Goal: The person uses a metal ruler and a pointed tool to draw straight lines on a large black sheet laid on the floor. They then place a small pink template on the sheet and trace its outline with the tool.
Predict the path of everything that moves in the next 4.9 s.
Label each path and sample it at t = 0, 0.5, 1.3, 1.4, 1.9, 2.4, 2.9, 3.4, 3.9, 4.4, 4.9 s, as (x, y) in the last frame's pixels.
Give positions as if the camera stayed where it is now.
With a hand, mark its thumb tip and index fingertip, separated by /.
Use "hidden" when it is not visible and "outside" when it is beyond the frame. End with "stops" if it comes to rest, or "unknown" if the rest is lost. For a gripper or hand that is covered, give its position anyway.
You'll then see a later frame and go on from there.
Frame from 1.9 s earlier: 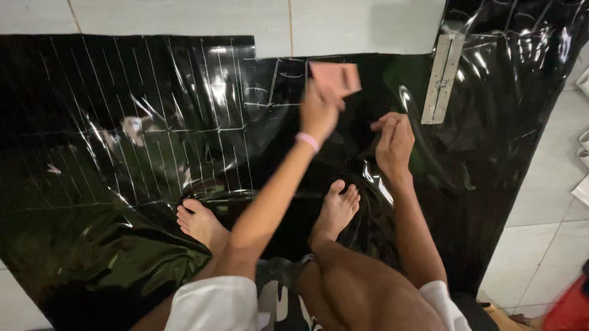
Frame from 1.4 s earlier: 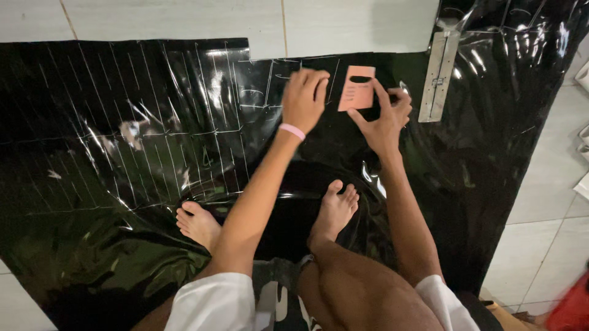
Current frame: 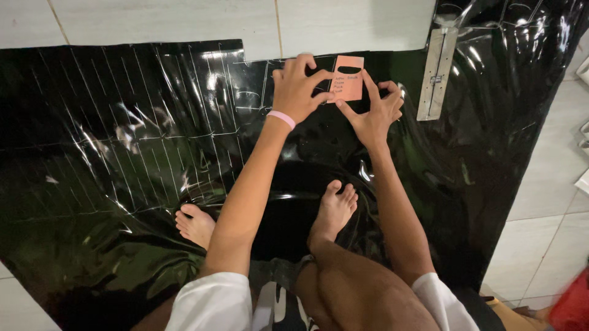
pink paper template: (347, 78) (346, 79) (345, 79) (346, 79) (346, 78) (345, 79) (345, 81) (349, 85) (376, 83) (372, 76) (373, 75)
thin pointed marking tool: hidden hidden hidden hidden (368, 63) (335, 107) (350, 73) (395, 91) hidden hidden hidden
left hand: (327, 95)/(330, 79) (339, 100)/(353, 80) (330, 92)/(344, 70) (331, 94)/(352, 73) (338, 85)/(351, 76) (326, 90)/(350, 61) (326, 97)/(348, 48) (343, 80)/(352, 61) (351, 91)/(346, 64) (341, 93)/(355, 78) (343, 92)/(356, 77)
right hand: (336, 104)/(364, 75) (364, 92)/(353, 83) (362, 60)/(354, 54) (364, 62)/(358, 56) (382, 77)/(374, 70) (356, 117)/(345, 111) (363, 79)/(359, 75) (421, 90)/(408, 94) (377, 107)/(399, 84) (375, 98)/(391, 77) (375, 98)/(391, 75)

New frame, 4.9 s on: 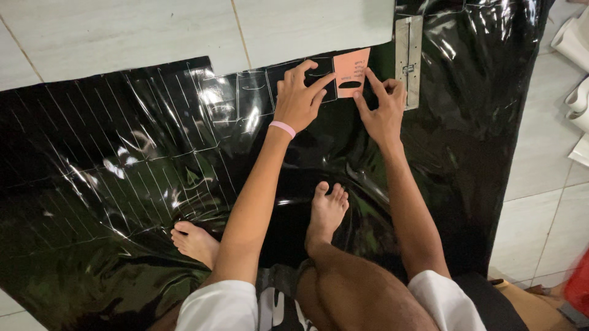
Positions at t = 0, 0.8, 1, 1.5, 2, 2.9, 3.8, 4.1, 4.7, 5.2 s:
pink paper template: (351, 73) (348, 71) (349, 73) (351, 70) (346, 74) (348, 75) (353, 75) (346, 75) (377, 81) (370, 79)
metal ruler: (408, 63) (408, 63) (408, 63) (408, 63) (408, 63) (408, 63) (408, 63) (401, 63) (447, 70) (447, 70)
thin pointed marking tool: hidden hidden hidden hidden hidden (361, 101) (368, 86) hidden hidden hidden
left hand: (323, 93)/(333, 76) (336, 88)/(334, 71) (343, 87)/(349, 68) (345, 91)/(352, 75) (341, 89)/(353, 72) (340, 86)/(348, 80) (339, 91)/(353, 69) (338, 81)/(359, 66) (352, 89)/(345, 77) (340, 95)/(355, 78)
right hand: (356, 95)/(368, 71) (355, 94)/(368, 72) (394, 74)/(398, 61) (360, 97)/(342, 83) (342, 79)/(346, 65) (380, 107)/(369, 97) (380, 94)/(375, 89) (391, 95)/(390, 82) (379, 101)/(398, 76) (377, 94)/(390, 73)

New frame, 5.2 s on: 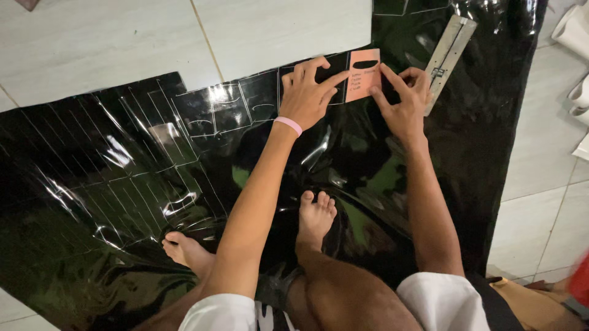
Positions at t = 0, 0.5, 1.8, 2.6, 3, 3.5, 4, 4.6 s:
pink paper template: (363, 75) (362, 72) (358, 71) (361, 74) (369, 70) (367, 73) (365, 73) (265, 30)
thin pointed marking tool: hidden hidden hidden (376, 48) (388, 64) (361, 102) (368, 68) hidden
left hand: (333, 92)/(347, 74) (332, 90)/(345, 72) (355, 99)/(364, 73) (354, 91)/(372, 73) (368, 80)/(370, 73) (358, 81)/(368, 74) (348, 85)/(367, 44) (276, 49)/(263, 44)
right hand: (371, 90)/(384, 68) (370, 88)/(382, 65) (363, 99)/(349, 94) (398, 55)/(387, 54) (406, 81)/(398, 78) (387, 111)/(375, 104) (384, 72)/(376, 67) (421, 93)/(447, 74)

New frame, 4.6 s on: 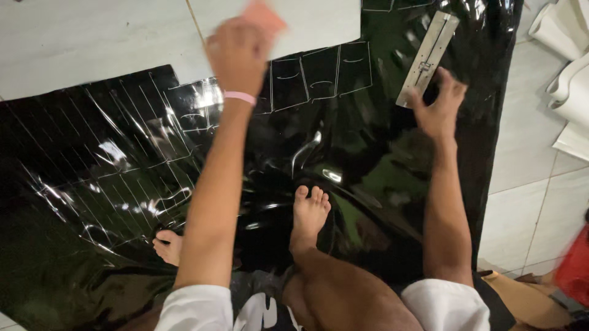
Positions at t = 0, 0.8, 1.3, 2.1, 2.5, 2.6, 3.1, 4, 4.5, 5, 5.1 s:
pink paper template: (261, 24) (213, 45) stops
metal ruler: (427, 61) (389, 72) (389, 72) (389, 72) (389, 72) (389, 72) (397, 66) (396, 57) (387, 54) (376, 53) (377, 52)
left hand: (272, 44)/(258, 38) (241, 104)/(233, 101) (328, 178)/(328, 172) (332, 151)/(330, 144) (334, 132)/(333, 132) (341, 115)/(338, 113) (372, 108)/(372, 46) (375, 109)/(376, 41) (388, 83)/(383, 53) (366, 97)/(370, 73) (367, 94)/(373, 70)
right hand: (416, 89)/(441, 70) (406, 97)/(423, 70) (385, 208)/(400, 199) (377, 211)/(388, 203) (403, 201)/(409, 198) (421, 179)/(427, 175) (392, 112)/(403, 75) (390, 107)/(401, 72) (402, 86)/(418, 54) (378, 98)/(373, 96) (376, 97)/(371, 96)

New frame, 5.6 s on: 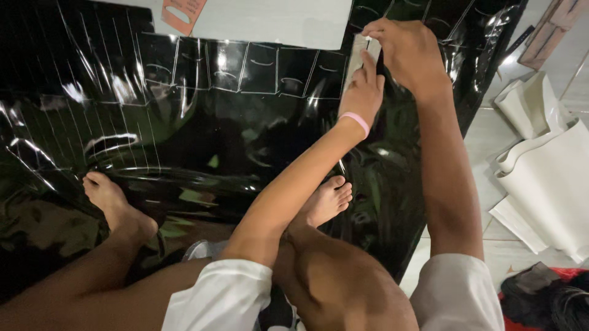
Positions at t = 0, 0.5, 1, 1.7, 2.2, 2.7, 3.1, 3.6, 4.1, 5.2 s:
metal ruler: (361, 78) (367, 82) (371, 78) (372, 83) (402, 91) (399, 86) stops
thin pointed marking tool: hidden (397, 43) (354, 126) (387, 120) (412, 116) (418, 115) (417, 113) (419, 104) hidden (383, 134)
left hand: (365, 87)/(368, 75) (357, 90)/(375, 67) (348, 112)/(379, 67) (351, 121)/(371, 54) (381, 131)/(410, 85) (376, 128)/(406, 82) stops
right hand: (382, 36)/(372, 35) (418, 56)/(406, 53) (372, 142)/(365, 137) (377, 133)/(369, 124) (434, 126)/(426, 121) (441, 126)/(432, 121) (439, 122)/(430, 117) (443, 114)/(434, 107) (443, 73)/(437, 63) (400, 149)/(394, 141)

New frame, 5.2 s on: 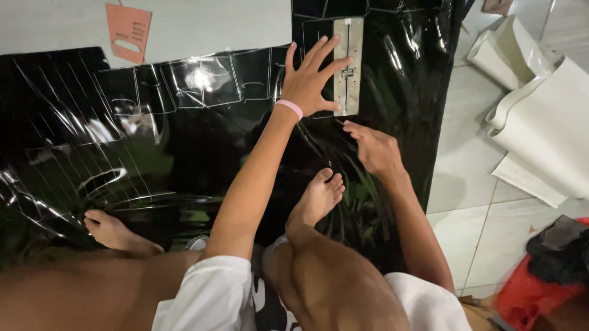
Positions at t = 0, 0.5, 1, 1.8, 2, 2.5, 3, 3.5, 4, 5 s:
metal ruler: (348, 67) (347, 68) (348, 66) (372, 65) (372, 65) (371, 66) (373, 64) (371, 64) (370, 63) (390, 62)
thin pointed marking tool: (341, 122) (352, 109) (363, 93) (397, 88) (398, 87) (411, 44) (386, 113) (379, 116) (392, 95) (414, 96)
left hand: (338, 114)/(352, 62) (338, 114)/(340, 47) (340, 115)/(354, 62) (360, 113)/(378, 60) (360, 113)/(377, 61) (361, 112)/(377, 62) (363, 110)/(378, 58) (361, 111)/(376, 59) (361, 111)/(376, 55) (379, 110)/(399, 57)
right hand: (361, 134)/(353, 127) (375, 69)/(366, 57) (380, 113)/(374, 105) (418, 100)/(410, 93) (420, 99)/(411, 93) (421, 53)/(412, 46) (400, 124)/(392, 112) (397, 128)/(387, 118) (413, 104)/(404, 95) (443, 105)/(430, 101)

